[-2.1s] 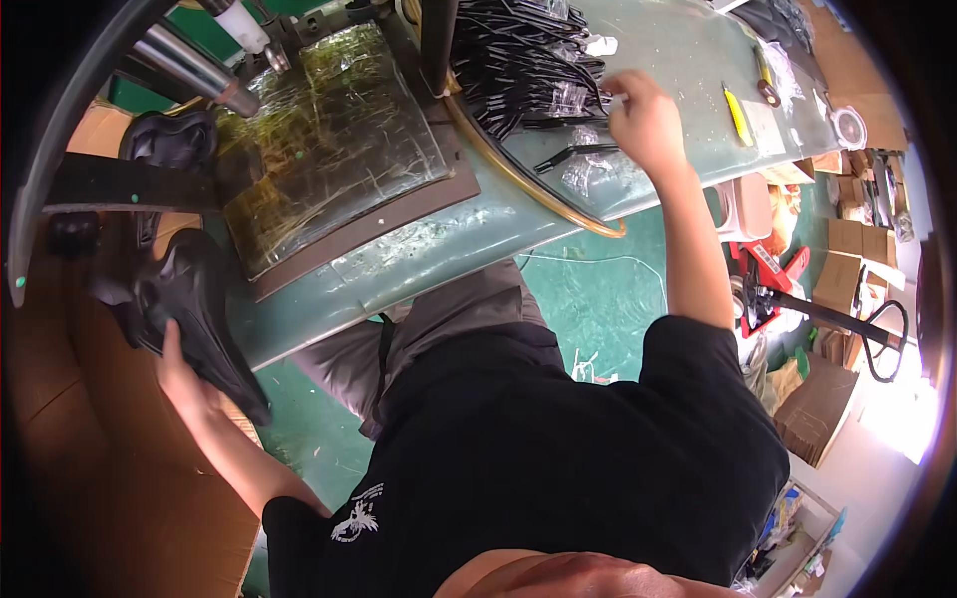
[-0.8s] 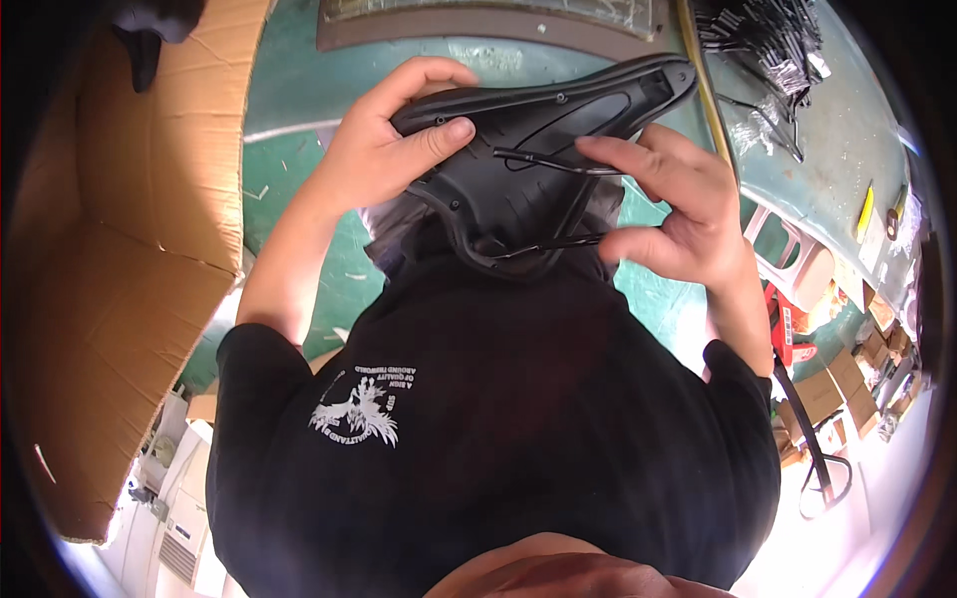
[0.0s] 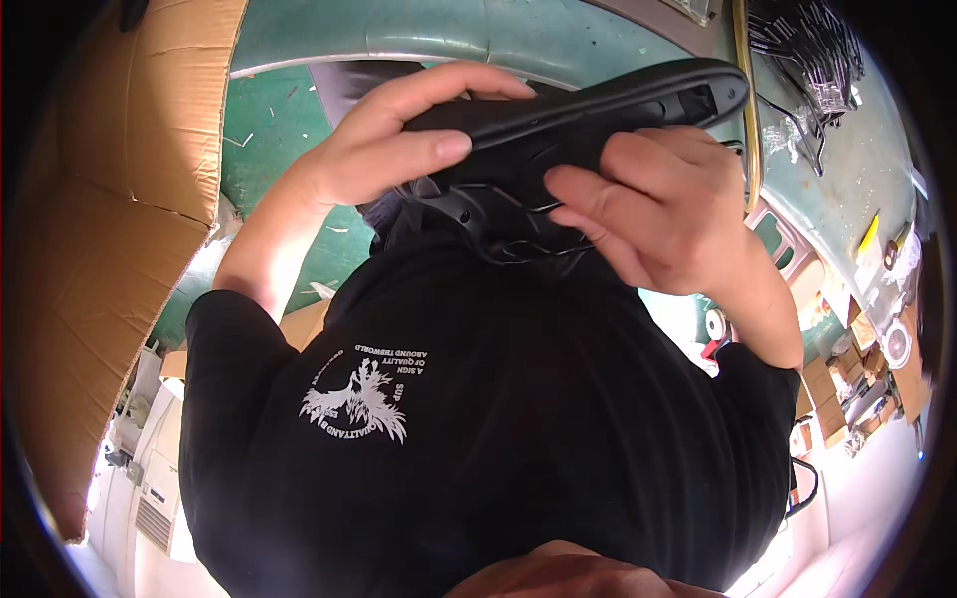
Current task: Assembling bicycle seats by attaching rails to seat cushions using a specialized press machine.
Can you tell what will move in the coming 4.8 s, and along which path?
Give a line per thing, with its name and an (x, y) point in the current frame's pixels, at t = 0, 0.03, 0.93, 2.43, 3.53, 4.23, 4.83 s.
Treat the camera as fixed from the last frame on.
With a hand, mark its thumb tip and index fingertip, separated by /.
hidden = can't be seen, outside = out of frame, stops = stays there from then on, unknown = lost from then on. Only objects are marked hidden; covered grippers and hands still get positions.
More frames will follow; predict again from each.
black bicycle saddle: (546, 149) (547, 152) (534, 131) hidden hidden hidden hidden
black metal saddle rail: (553, 221) (551, 224) (525, 202) hidden hidden hidden hidden
black metal saddle rail: (797, 135) (797, 135) (797, 135) (797, 135) hidden (823, 140) (829, 168)
left hand: (460, 146)/(517, 91) (462, 156)/(523, 95) (466, 172)/(523, 110) unknown
right hand: (575, 210)/(567, 178) (565, 216)/(558, 184) (520, 206)/(524, 181) unknown

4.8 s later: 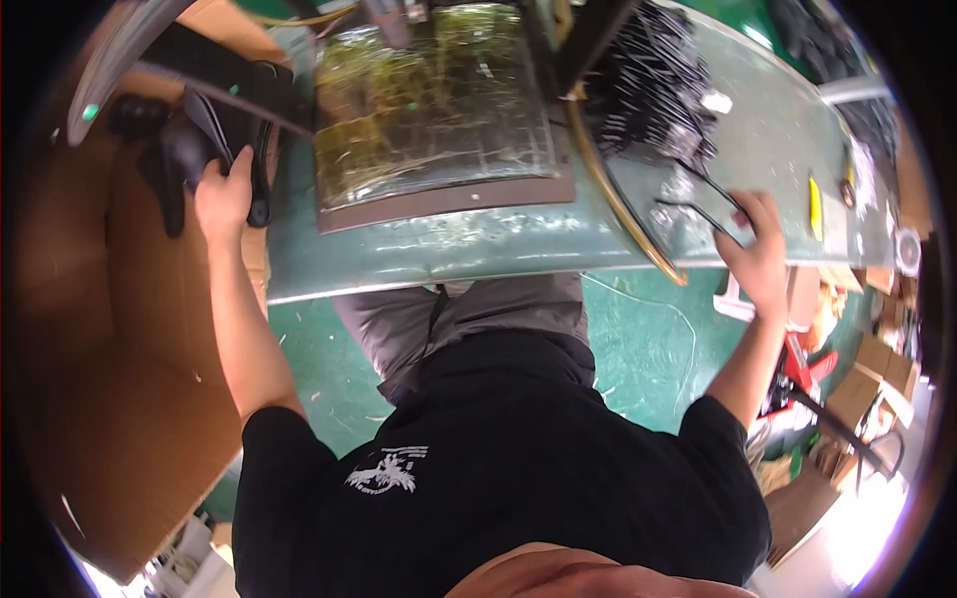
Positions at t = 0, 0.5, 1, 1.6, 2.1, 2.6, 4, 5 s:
black bicycle saddle: (242, 132) (351, 227) (421, 276) (487, 318) (470, 338) (464, 333) (430, 107) hidden
black metal saddle rail: (709, 206) (615, 183) (490, 280) (511, 343) (486, 372) (476, 377) (427, 76) hidden
left hand: (244, 151)/(221, 168) (394, 262)/(427, 275) (376, 263)/(351, 219) (459, 345)/(411, 280) (419, 347)/(447, 305) (438, 339)/(453, 304) (418, 103)/(386, 83) (168, 169)/(137, 198)
right hand: (727, 235)/(731, 196) (628, 237)/(633, 166) (515, 258)/(503, 243) (525, 326)/(515, 309) (486, 360)/(483, 346) (473, 365)/(467, 351) (428, 108)/(488, 59) (703, 13)/(725, 13)

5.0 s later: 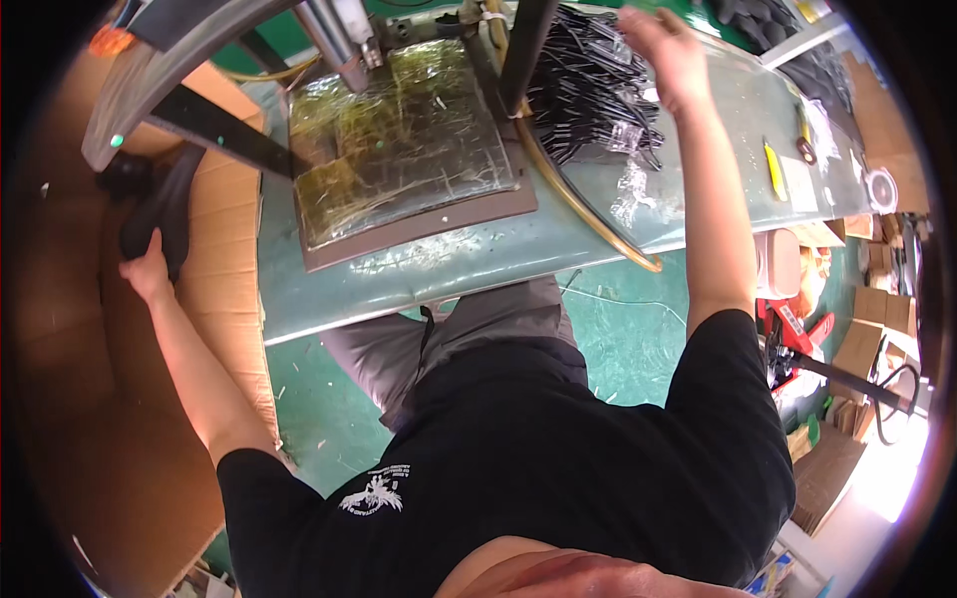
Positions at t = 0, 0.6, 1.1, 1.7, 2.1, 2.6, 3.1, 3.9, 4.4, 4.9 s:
black bicycle saddle with green sticker: (162, 221) (237, 257) (282, 307) (447, 344) (460, 343) (459, 350) (456, 343) (455, 336) (392, 175) (389, 132)
black metal saddle rail: hidden (643, 142) (589, 215) (479, 355) (475, 375) (464, 375) (455, 364) (458, 356) (392, 145) (386, 108)
left hand: (153, 227)/(125, 256) (211, 295)/(196, 275) (247, 326)/(254, 311) (389, 369)/(404, 319) (403, 356)/(418, 314) (407, 362)/(423, 318) (417, 349)/(426, 313) (412, 343)/(421, 306) (375, 171)/(361, 168) (379, 130)/(364, 134)
right hand: (623, 10)/(647, 5) (659, 169)/(662, 125) (620, 211)/(596, 201) (492, 338)/(471, 324) (495, 357)/(476, 350) (468, 359)/(454, 352) (455, 352)/(445, 345) (454, 351)/(453, 334) (416, 176)/(419, 136) (394, 131)/(420, 89)

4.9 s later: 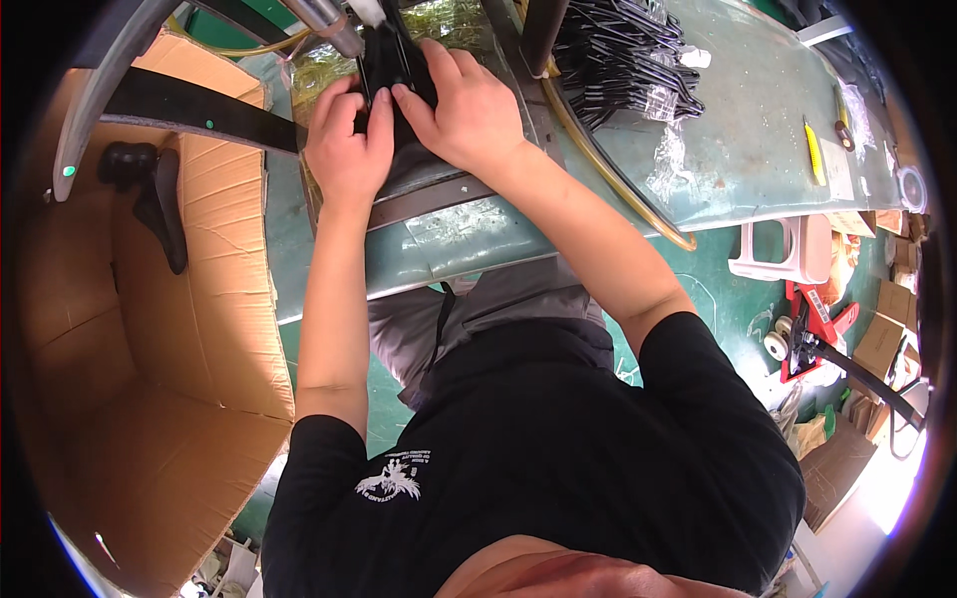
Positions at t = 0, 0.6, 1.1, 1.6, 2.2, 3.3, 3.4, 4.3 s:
black bicycle saddle with green sticker: (396, 97) (487, 199) outside hidden hidden hidden hidden hidden
black bicycle saddle: (163, 206) (163, 206) (165, 194) (226, 281) (256, 305) (460, 347) (463, 351) (433, 256)
black metal saddle rail: hidden hidden hidden (667, 88) (727, 64) (494, 374) (487, 381) (433, 236)
left hand: (383, 96)/(367, 101) (444, 174)/(443, 140) (185, 227)/(158, 238) (286, 232)/(275, 232) (233, 306)/(229, 291) (407, 349)/(430, 309) (413, 352)/(435, 313) (367, 253)/(379, 230)
right hand: (399, 96)/(425, 49) (529, 137)/(520, 78) outside (692, 117)/(680, 73) (727, 103)/(730, 74) (510, 346)/(488, 332) (500, 360)/(477, 345) (445, 225)/(442, 140)

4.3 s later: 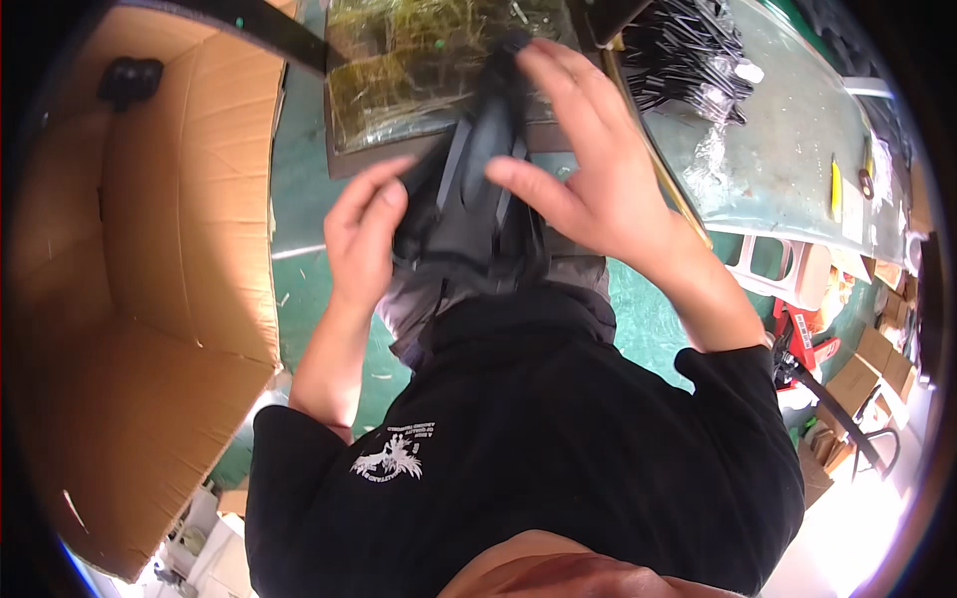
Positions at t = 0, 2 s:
left hand: (391, 187)/(406, 165) (130, 69)/(120, 80)
right hand: (498, 169)/(517, 76) (750, 67)/(756, 58)

